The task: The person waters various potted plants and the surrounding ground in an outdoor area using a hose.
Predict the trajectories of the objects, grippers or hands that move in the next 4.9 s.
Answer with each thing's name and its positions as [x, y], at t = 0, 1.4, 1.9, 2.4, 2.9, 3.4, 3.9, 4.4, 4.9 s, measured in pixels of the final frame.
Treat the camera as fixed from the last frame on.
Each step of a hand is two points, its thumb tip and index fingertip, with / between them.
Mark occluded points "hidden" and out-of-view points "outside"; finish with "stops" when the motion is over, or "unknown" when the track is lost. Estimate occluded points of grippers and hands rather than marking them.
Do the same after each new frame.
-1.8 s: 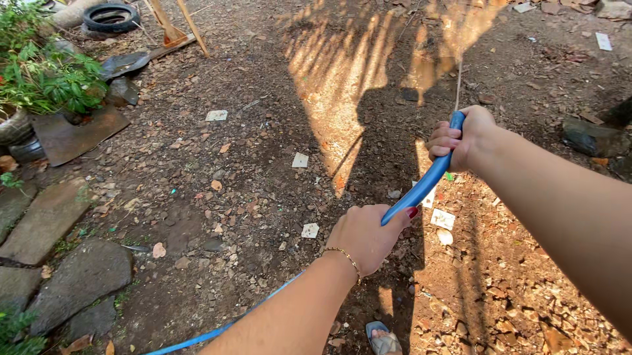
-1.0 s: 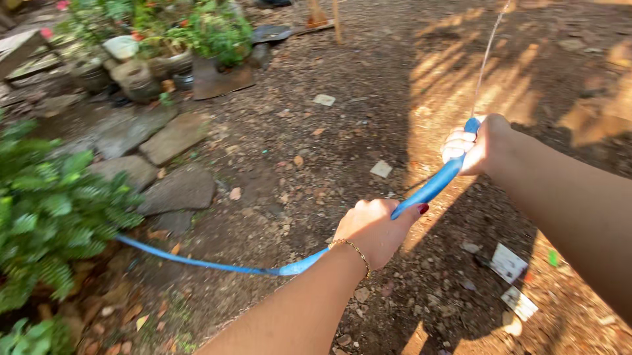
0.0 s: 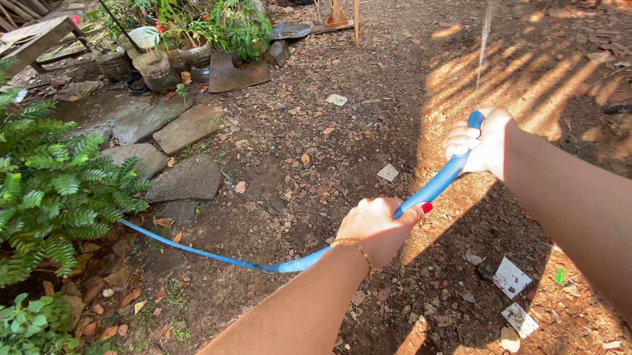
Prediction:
blue garden hose: [434, 186] [508, 232] [581, 301] [589, 298] [575, 299] [569, 291] [566, 298] [558, 296] [463, 233]
left hand: [426, 209]/[401, 229] [477, 239]/[436, 257] [550, 295]/[485, 299] [544, 294]/[490, 303] [543, 300]/[485, 304] [538, 292]/[484, 302] [541, 296]/[486, 302] [535, 297]/[476, 307] [444, 246]/[407, 268]
right hand: [472, 117]/[473, 123] [628, 210]/[605, 208] outside outside outside outside outside outside [536, 195]/[532, 199]

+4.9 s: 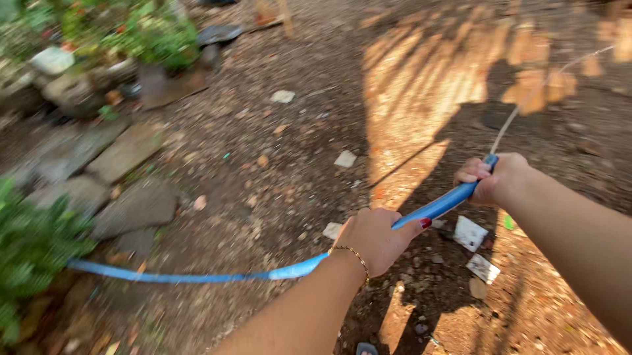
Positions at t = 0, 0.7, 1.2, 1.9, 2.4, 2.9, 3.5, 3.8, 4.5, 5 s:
blue garden hose: [436, 207] [297, 151] [274, 103] [286, 37] [295, 10] [279, 9] outside outside outside outside
left hand: [424, 224]/[393, 252] [275, 160]/[274, 185] [243, 103]/[242, 127] [265, 26]/[263, 51] [280, 1]/[278, 25] outside/[259, 17] outside/[241, 5] outside/[238, 4] outside outside
right hand: [492, 159]/[490, 163] [324, 96]/[324, 102] [320, 56]/[311, 61] [317, 2]/[314, 8] outside outside outside outside outside outside

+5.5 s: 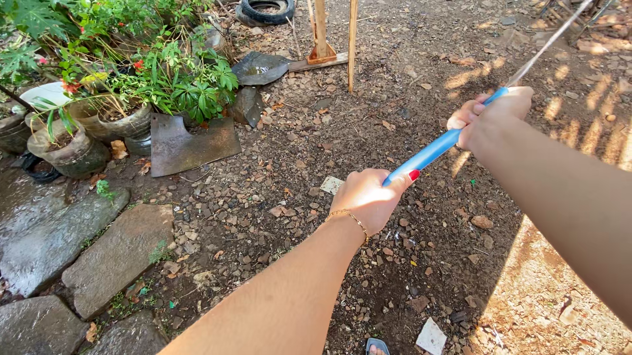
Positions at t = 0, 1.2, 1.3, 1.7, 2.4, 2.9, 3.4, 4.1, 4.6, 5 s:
blue garden hose: [425, 157] [360, 167] [349, 170] [286, 172] [215, 116] [195, 95] [151, 161] [63, 326] [132, 341] [150, 322]
left hand: [412, 175]/[392, 201] [341, 200]/[326, 224] [328, 207]/[318, 225] [261, 205]/[257, 229] [197, 127]/[202, 153] [188, 95]/[198, 121] [155, 163]/[176, 189] [106, 302]/[159, 295] [163, 330]/[219, 316] [173, 327]/[229, 329]
right hand: [514, 90]/[494, 105] [385, 97]/[381, 105] [355, 102]/[354, 108] [290, 102]/[288, 109] [216, 66]/[214, 72] [174, 43]/[180, 50] [88, 137]/[100, 133] outside outside outside/[58, 351]

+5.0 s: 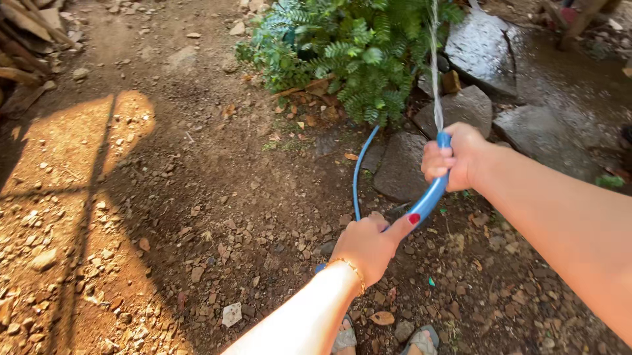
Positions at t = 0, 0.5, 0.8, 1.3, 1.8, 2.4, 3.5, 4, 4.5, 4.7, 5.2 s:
blue garden hose: [429, 199] [492, 251] [597, 288] outside outside outside outside outside outside outside outside
left hand: [415, 216]/[387, 256] [474, 251]/[434, 274] [582, 289]/[514, 293] outside outside outside outside outside outside outside outside
right hand: [439, 131]/[439, 140] [561, 205]/[558, 217] outside outside outside outside outside outside outside outside outside

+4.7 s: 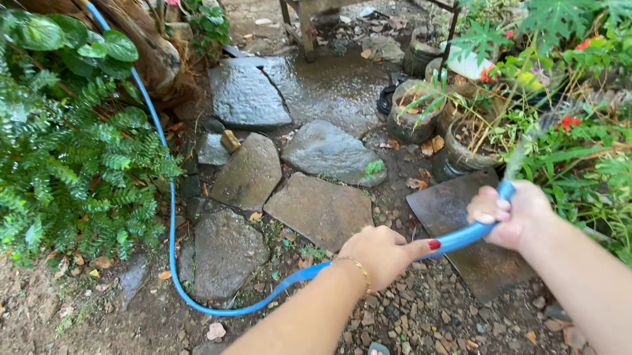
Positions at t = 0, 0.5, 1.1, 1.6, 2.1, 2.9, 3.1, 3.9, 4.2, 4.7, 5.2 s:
blue garden hose: [453, 240] [446, 227] [439, 223] [436, 232] [438, 241] [445, 247] [439, 231] [431, 235] [440, 216] [453, 221] [454, 212]
left hand: [435, 246]/[401, 270] [425, 235]/[395, 260] [414, 234]/[382, 260] [416, 235]/[382, 258] [415, 246]/[379, 279] [423, 255]/[387, 284] [419, 246]/[386, 281] [416, 241]/[379, 267] [421, 227]/[381, 260] [432, 228]/[392, 261] [434, 224]/[396, 262]
right hand: [504, 189]/[509, 201] [505, 172]/[501, 182] [470, 163]/[473, 172] [486, 183]/[489, 193] [483, 183]/[487, 193] [498, 204]/[499, 214] [483, 166]/[481, 179] [513, 199]/[498, 204] [494, 160]/[491, 168] [516, 176]/[514, 184] [500, 142]/[496, 154]

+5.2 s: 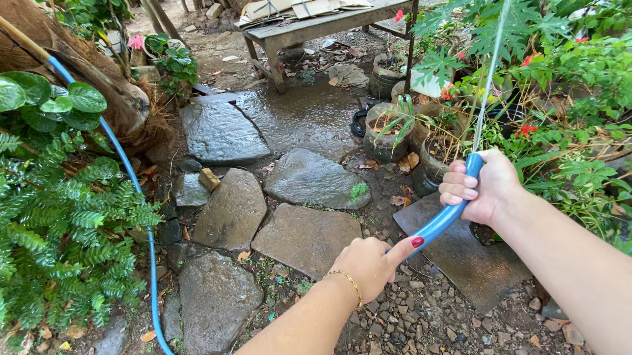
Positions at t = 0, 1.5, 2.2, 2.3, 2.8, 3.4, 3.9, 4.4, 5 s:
blue garden hose: [436, 226] [410, 253] [430, 254] [424, 238] [427, 229] [442, 220] [451, 246] [434, 244] [421, 281]
left hand: [417, 241]/[386, 282] [386, 267]/[357, 290] [412, 279]/[383, 300] [402, 267]/[393, 268] [408, 242]/[375, 278] [420, 233]/[385, 260] [424, 248]/[382, 282] [409, 250]/[375, 286] [398, 286]/[362, 314]
right hand: [469, 155]/[466, 167] [450, 205]/[449, 210] [439, 188]/[440, 198] [456, 173]/[453, 185] [468, 167]/[462, 176] [511, 154]/[496, 171] [531, 193]/[514, 203] [505, 195]/[488, 202] [442, 235]/[448, 238]

